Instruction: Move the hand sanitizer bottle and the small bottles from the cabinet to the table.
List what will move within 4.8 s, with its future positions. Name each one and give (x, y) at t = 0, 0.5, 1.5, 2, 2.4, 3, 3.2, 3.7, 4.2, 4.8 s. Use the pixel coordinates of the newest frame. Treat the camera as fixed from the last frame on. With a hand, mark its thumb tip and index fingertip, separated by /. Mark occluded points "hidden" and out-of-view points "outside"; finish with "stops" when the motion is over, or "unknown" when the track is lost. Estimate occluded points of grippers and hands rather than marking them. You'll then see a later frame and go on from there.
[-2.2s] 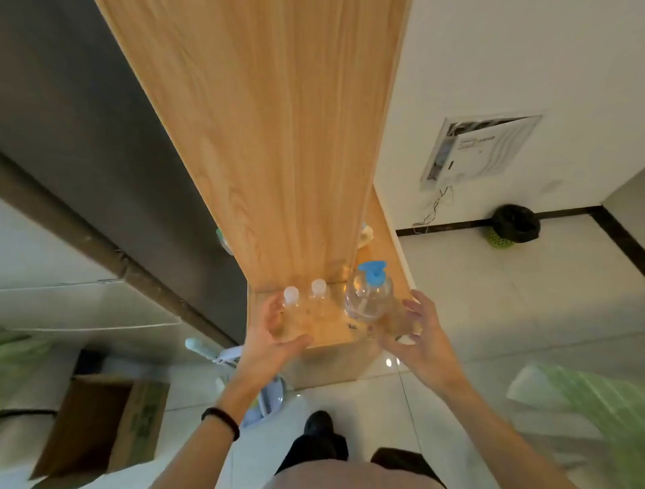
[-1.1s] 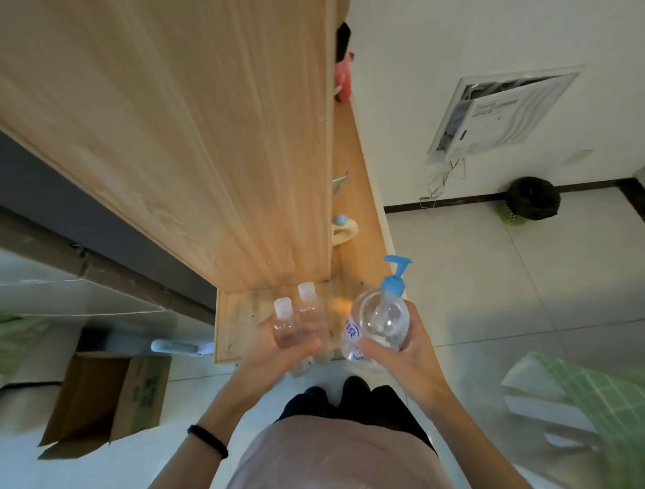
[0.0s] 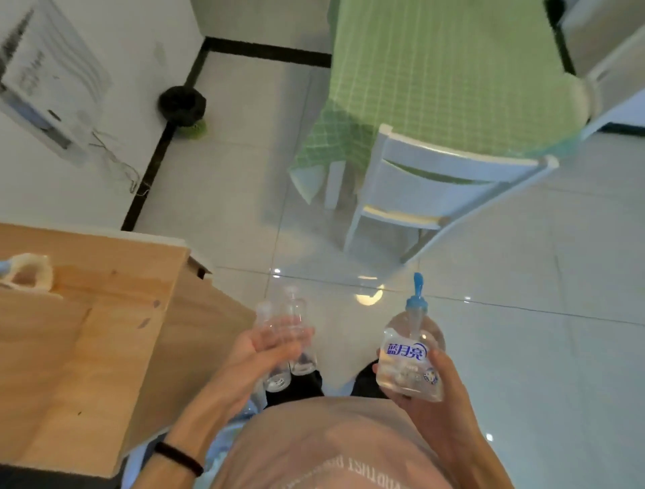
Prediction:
hand sanitizer bottle with blue pump: (411, 353) (633, 452) outside outside outside outside outside outside outside outside
small clear plastic bottle: (271, 350) (502, 380) outside outside outside outside outside outside outside outside
small clear plastic bottle: (298, 335) (532, 378) outside outside outside outside outside outside outside outside
small translucent bottle cap: (264, 310) (517, 343) outside outside outside outside outside outside outside outside
small translucent bottle cap: (292, 293) (545, 339) outside outside outside outside outside outside outside outside
left hand: (307, 347)/(302, 324) (533, 395)/(529, 367) outside outside outside outside outside outside outside outside
right hand: (418, 350)/(397, 333) outside/(597, 418) outside outside outside outside outside outside outside outside

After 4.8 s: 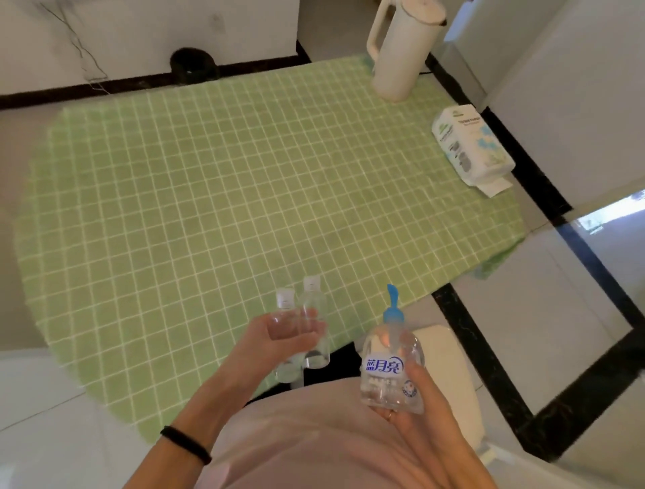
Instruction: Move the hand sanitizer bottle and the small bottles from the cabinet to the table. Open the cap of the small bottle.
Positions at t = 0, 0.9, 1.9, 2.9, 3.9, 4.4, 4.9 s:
hand sanitizer bottle with blue pump: (392, 366) (459, 199) (433, 191) (429, 184) stops
small clear plastic bottle: (287, 338) (391, 226) (374, 200) (371, 197) (371, 198) (369, 201) (403, 219)
small clear plastic bottle: (314, 325) (409, 208) (396, 197) (394, 194) (392, 191) (401, 194) (401, 194)
small translucent bottle cap: (285, 298) (380, 216) (371, 185) (368, 181) (366, 184) (365, 188) (416, 208)
small translucent bottle cap: (312, 283) (405, 191) (393, 182) (391, 177) (391, 178) (398, 180) (398, 180)
left hand: (316, 341)/(319, 322) (411, 228)/(401, 215) (388, 207)/(386, 191) (386, 205)/(382, 188) (386, 204)/(381, 191) (387, 203)/(373, 186) (413, 223)/(402, 212)
right hand: (400, 377)/(376, 341) (458, 203)/(440, 204) (415, 199)/(421, 171) (412, 194)/(419, 166) (430, 173)/(433, 171) (416, 199)/(413, 196) (426, 213)/(417, 207)

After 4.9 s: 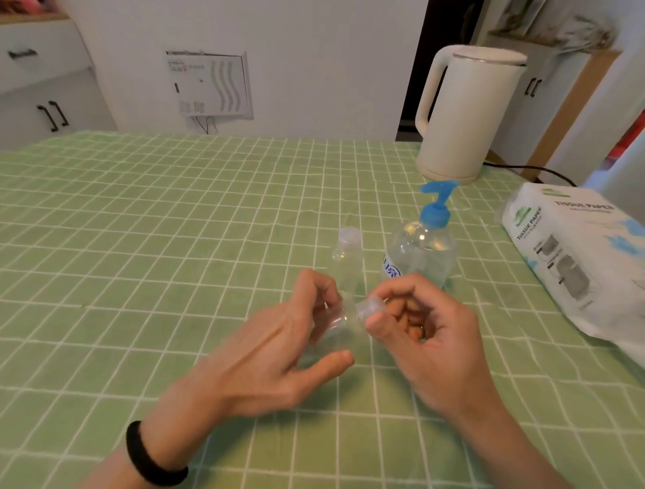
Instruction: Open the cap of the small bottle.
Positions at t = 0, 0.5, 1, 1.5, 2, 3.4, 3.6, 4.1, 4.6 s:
small clear plastic bottle: (331, 328) (331, 320) (327, 320) (327, 317) (293, 267) (254, 257) stops
small clear plastic bottle: (347, 265) (347, 265) (347, 265) (347, 265) (347, 265) (345, 271) (336, 276) (357, 293) (352, 293)
small translucent bottle cap: (371, 310) (372, 305) (372, 305) (370, 302) (485, 256) (482, 304) stops
small translucent bottle cap: (349, 237) (349, 237) (349, 237) (349, 237) (349, 237) (349, 238) (358, 243) (395, 267) (401, 267)
left hand: (357, 352)/(334, 311) (348, 335)/(348, 329) (349, 331)/(354, 320) (343, 326)/(349, 311) (291, 272)/(315, 266) (364, 286)/(334, 238) (362, 288)/(345, 253) (364, 309)/(356, 272) (364, 306)/(357, 270)
right hand: (367, 317)/(372, 307) (367, 317)/(367, 289) (362, 325)/(369, 276) (368, 328)/(374, 274) (471, 260)/(469, 244) (361, 250)/(365, 213) (355, 259)/(359, 233) (391, 267)/(379, 258) (387, 277)/(383, 258)

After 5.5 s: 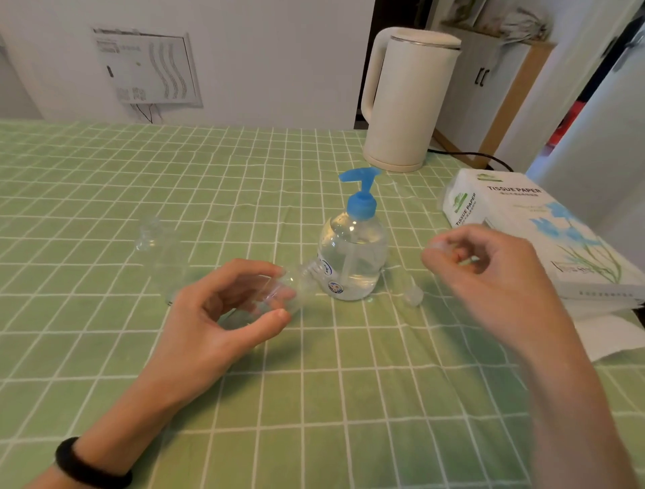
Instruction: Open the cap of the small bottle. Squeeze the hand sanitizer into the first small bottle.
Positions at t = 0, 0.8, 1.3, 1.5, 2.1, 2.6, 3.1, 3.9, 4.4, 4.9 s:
hand sanitizer bottle with blue pump: (354, 252) (354, 252) (338, 262) (328, 283) (334, 287) stops
small clear plastic bottle: (272, 296) (266, 286) (253, 271) (250, 274) (257, 247) (262, 234) (266, 241) stops
small translucent bottle cap: (439, 249) (426, 305) stops
left hand: (284, 310)/(281, 267) (280, 303)/(272, 261) (270, 292)/(255, 248) (267, 289)/(250, 244) (281, 263)/(260, 214) (285, 245)/(272, 197) (288, 254)/(277, 206) (290, 256)/(278, 210) (287, 252)/(277, 204) (286, 252)/(279, 205)
right hand: (422, 250)/(427, 255) (367, 267)/(398, 195) (307, 281)/(344, 235) (284, 309)/(328, 248) (326, 138)/(307, 174) (330, 201)/(304, 221) (326, 203)/(307, 222) (338, 205)/(323, 217) (329, 198)/(300, 210) (326, 196)/(305, 211)

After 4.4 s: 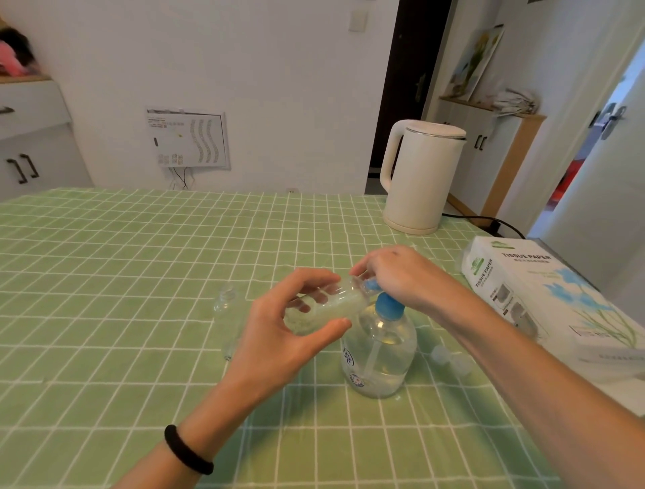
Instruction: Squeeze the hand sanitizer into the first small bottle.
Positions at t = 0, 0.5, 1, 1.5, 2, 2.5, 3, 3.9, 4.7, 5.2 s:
right hand: (369, 267)/(345, 277) (366, 266)/(346, 277) (363, 269)/(365, 282) (369, 268)/(364, 275) (371, 271)/(372, 289) (371, 265)/(361, 283) (371, 261)/(355, 281) (372, 255)/(355, 278) (374, 266)/(356, 282) (374, 267)/(355, 277)

